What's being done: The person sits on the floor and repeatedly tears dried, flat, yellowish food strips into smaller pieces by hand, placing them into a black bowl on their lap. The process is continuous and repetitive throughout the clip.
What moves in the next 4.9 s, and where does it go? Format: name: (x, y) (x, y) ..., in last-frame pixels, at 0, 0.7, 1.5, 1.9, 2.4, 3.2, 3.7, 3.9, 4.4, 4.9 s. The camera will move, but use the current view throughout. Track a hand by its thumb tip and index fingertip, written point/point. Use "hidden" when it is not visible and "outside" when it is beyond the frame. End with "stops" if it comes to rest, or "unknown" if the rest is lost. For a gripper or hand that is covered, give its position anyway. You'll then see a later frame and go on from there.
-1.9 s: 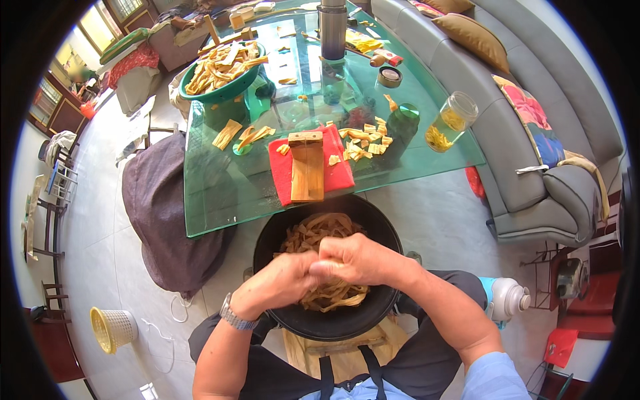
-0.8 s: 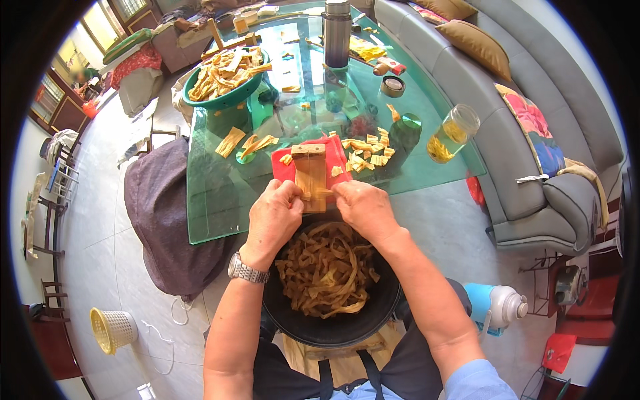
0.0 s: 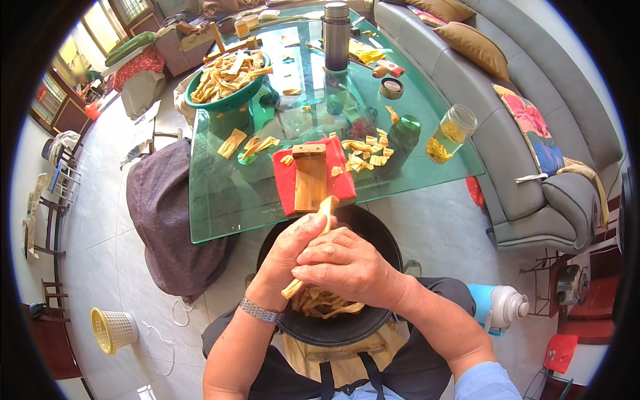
yellowish dried food strip: (316, 235) (324, 253) (314, 240) (317, 242) (318, 262) (315, 280) (313, 291) (311, 232) (314, 203) (287, 280)
left hand: (317, 216)/(331, 223) (324, 265)/(324, 264) (315, 243)/(319, 227) (311, 243)/(321, 217) (308, 234)/(317, 225) (317, 289)/(311, 290) (309, 297)/(293, 302) (299, 234)/(298, 240) (291, 197)/(287, 194) (306, 218)/(327, 230)
right hand: (313, 278)/(303, 271) (325, 240)/(332, 240) (313, 238)/(323, 244) (322, 229)/(325, 237) (318, 234)/(311, 250) (307, 281)/(316, 273) (328, 295)/(342, 288) (332, 238)/(335, 231) (337, 202)/(342, 201) (309, 273)/(296, 266)

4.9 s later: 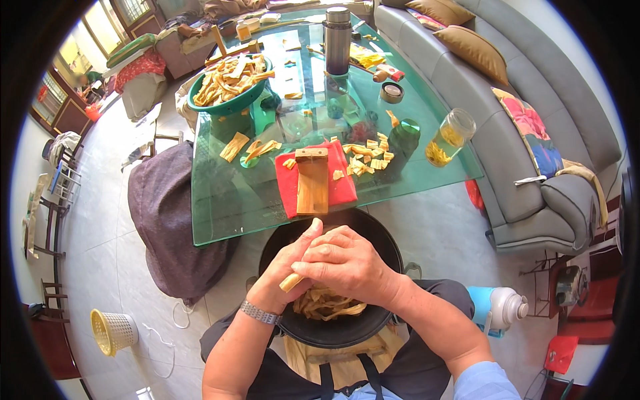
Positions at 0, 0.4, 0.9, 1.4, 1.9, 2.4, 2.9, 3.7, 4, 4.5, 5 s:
yellowish dried food strip: (292, 282) (322, 239) (329, 245) (319, 254) (316, 237) (315, 250) (314, 262) (324, 285) (325, 280) (315, 204) (317, 193)
left hand: (311, 221)/(332, 233) (340, 242)/(347, 242) (321, 256)/(322, 252) (313, 251)/(316, 242) (311, 248)/(322, 218) (315, 240)/(324, 229) (306, 246)/(318, 263) (322, 293)/(307, 300) (325, 287)/(305, 295) (297, 209)/(299, 200) (300, 195)/(297, 187)
right hand: (313, 275)/(301, 268) (319, 268)/(317, 257) (330, 231)/(337, 239) (318, 241)/(325, 255) (325, 234)/(320, 230) (315, 250)/(314, 260) (327, 260)/(338, 261) (337, 284)/(345, 276) (339, 277)/(348, 270) (338, 211)/(331, 198) (335, 196)/(336, 194)

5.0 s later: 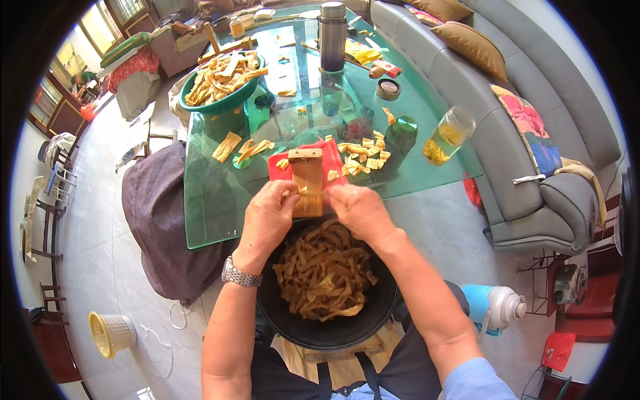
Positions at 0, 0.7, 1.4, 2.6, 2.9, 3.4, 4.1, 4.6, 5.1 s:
yellowish dried food strip: (311, 193) (319, 216) (307, 224) (318, 250) (318, 251) (308, 235) (332, 267) (322, 253) (321, 242)
left hand: (293, 195)/(290, 187) (308, 215)/(321, 218) (289, 200)/(306, 202) (311, 210)/(321, 223) (307, 224)/(321, 229) (320, 220)/(345, 231) (333, 274)/(331, 285) (313, 257)/(322, 232) (319, 244)/(320, 226)
right hand: (330, 197)/(331, 194) (317, 209)/(320, 217) (297, 239)/(311, 241) (313, 263)/(324, 262) (320, 261)/(310, 251) (313, 295)/(300, 294) (326, 248)/(325, 245) (320, 237)/(329, 251) (319, 247)/(323, 249)

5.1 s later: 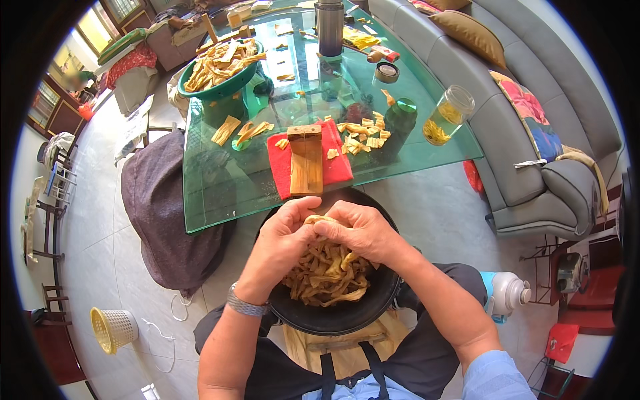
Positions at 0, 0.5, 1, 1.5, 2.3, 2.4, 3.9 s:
yellowish dried food strip: (320, 220) (321, 219) (323, 214) (316, 194) (308, 167) (308, 168) (318, 224)
left hand: (319, 222)/(319, 204) (319, 224)/(320, 227) (286, 214)/(293, 226) (312, 232)/(318, 241) (289, 170)/(291, 165) (290, 170)/(291, 166) (320, 245)/(320, 242)
right hand: (319, 224)/(323, 228) (329, 203)/(323, 224) (346, 184)/(340, 202) (316, 246)/(325, 239) (332, 173)/(330, 164) (331, 174)/(329, 167) (320, 222)/(324, 219)

